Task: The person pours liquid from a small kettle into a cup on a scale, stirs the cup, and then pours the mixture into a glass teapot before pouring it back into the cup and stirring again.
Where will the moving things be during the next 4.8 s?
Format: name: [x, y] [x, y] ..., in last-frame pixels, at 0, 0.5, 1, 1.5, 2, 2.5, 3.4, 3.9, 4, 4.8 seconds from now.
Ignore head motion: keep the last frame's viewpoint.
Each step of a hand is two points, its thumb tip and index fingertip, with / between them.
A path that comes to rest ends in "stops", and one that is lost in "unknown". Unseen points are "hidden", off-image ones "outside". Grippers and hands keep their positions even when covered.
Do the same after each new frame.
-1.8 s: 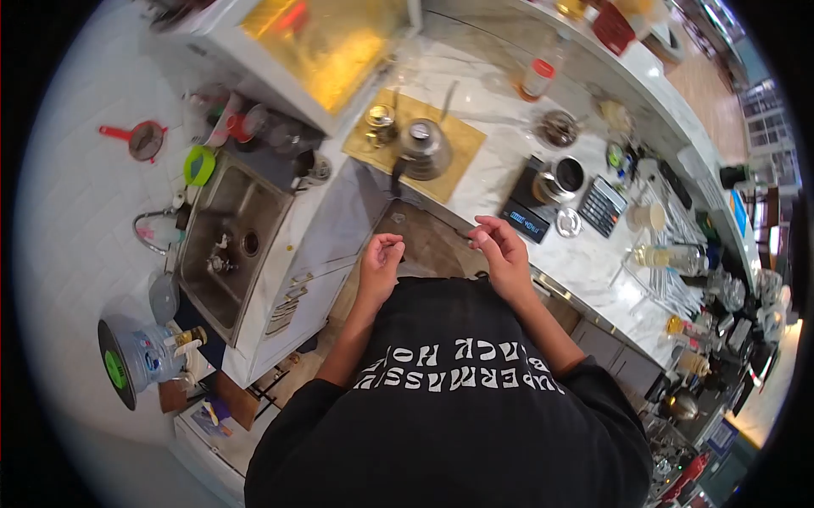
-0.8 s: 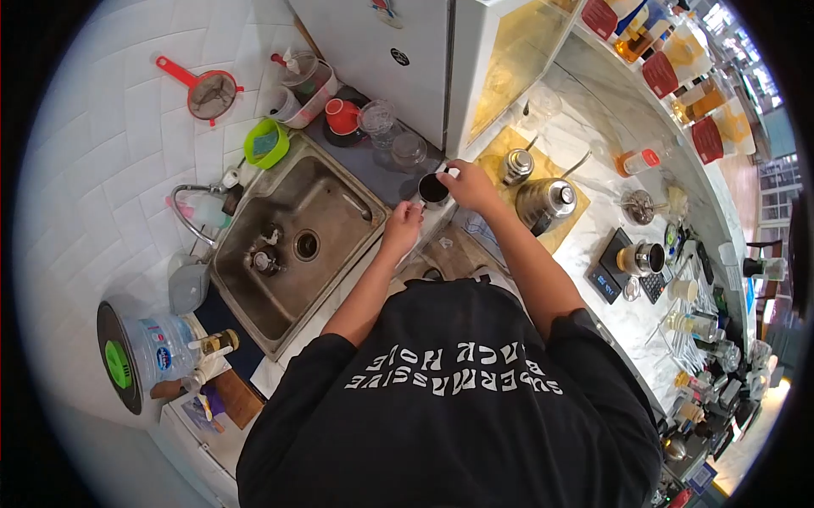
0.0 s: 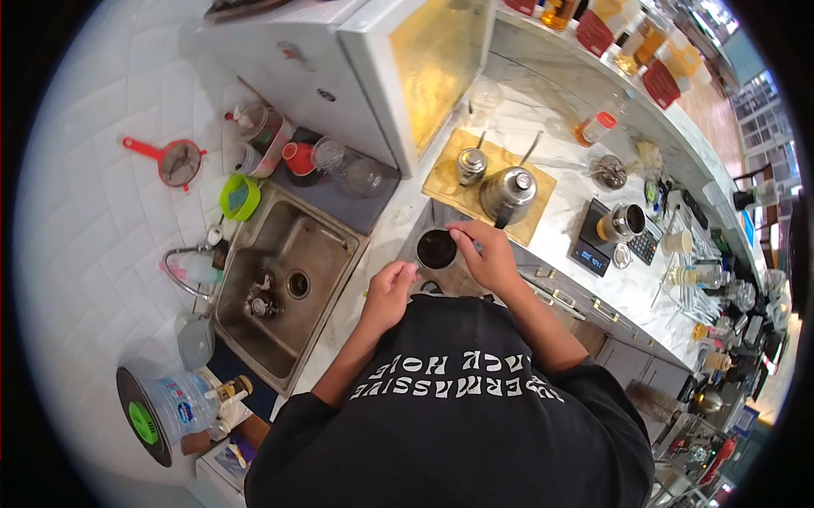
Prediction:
small steel pitcher: [436, 249] [597, 287] [654, 296] [645, 285] [642, 284] [650, 280] stops
long dark spoon: [446, 231] [612, 277] [668, 301] [674, 294] [674, 289] [674, 259] [647, 230] stops
left hand: [411, 263]/[414, 274] [564, 289]/[556, 299] [624, 292]/[617, 299] [628, 284]/[619, 290] [621, 285]/[615, 286] [607, 242]/[601, 239] [621, 224]/[614, 224] [615, 223]/[611, 226] stops
right hand: [456, 231]/[452, 224] [616, 282]/[615, 273] [667, 309]/[670, 302] [679, 304]/[679, 299] [683, 302]/[682, 298] [684, 280]/[682, 277] [651, 242]/[655, 239] stops

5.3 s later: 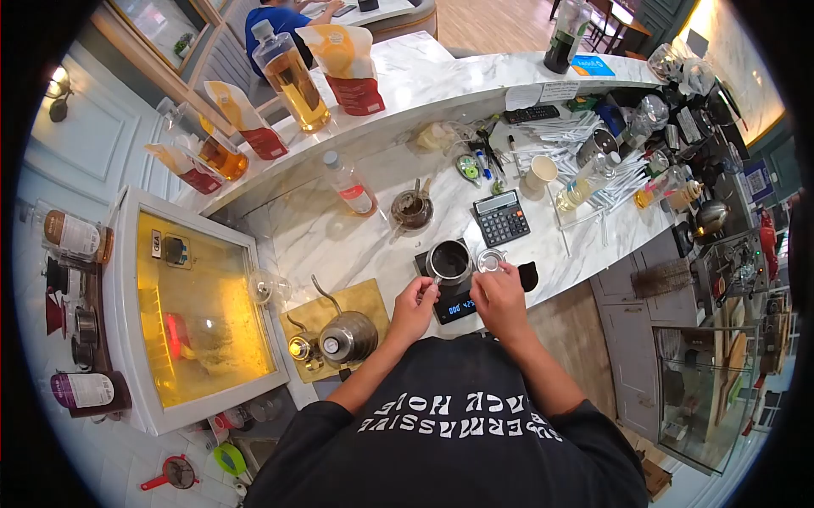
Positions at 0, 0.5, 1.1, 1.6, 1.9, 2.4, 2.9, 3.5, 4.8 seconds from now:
right hand: [474, 277]/[477, 277] [469, 277]/[472, 275] [474, 274]/[478, 274] [469, 282]/[473, 281] [474, 280]/[478, 280] [472, 282]/[474, 279] [471, 276]/[474, 276] [477, 278]/[479, 276] [484, 257]/[483, 253]

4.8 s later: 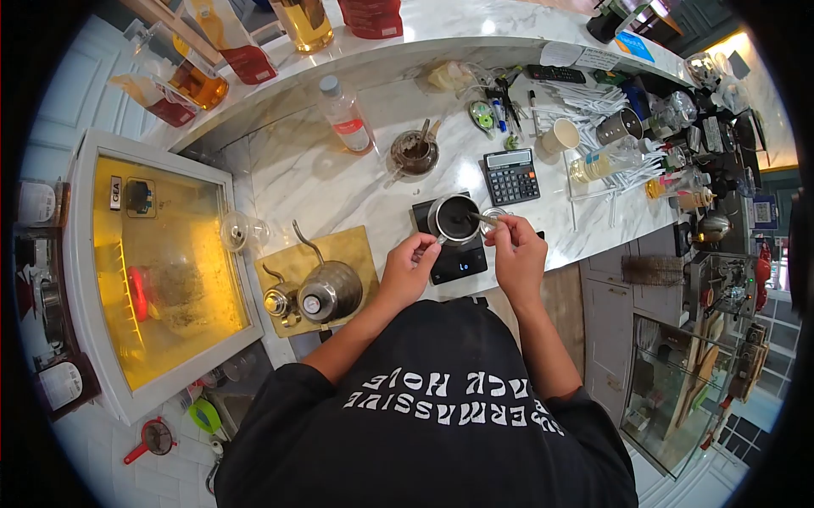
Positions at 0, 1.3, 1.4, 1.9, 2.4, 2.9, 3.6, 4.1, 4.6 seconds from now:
long dark spoon: [481, 218] [482, 219] [479, 221] [464, 219] stops
right hand: [500, 222]/[497, 217] [508, 234]/[507, 224] [505, 233]/[502, 222] [478, 223]/[474, 212] [482, 223]/[476, 215] [489, 221]/[478, 214] stops

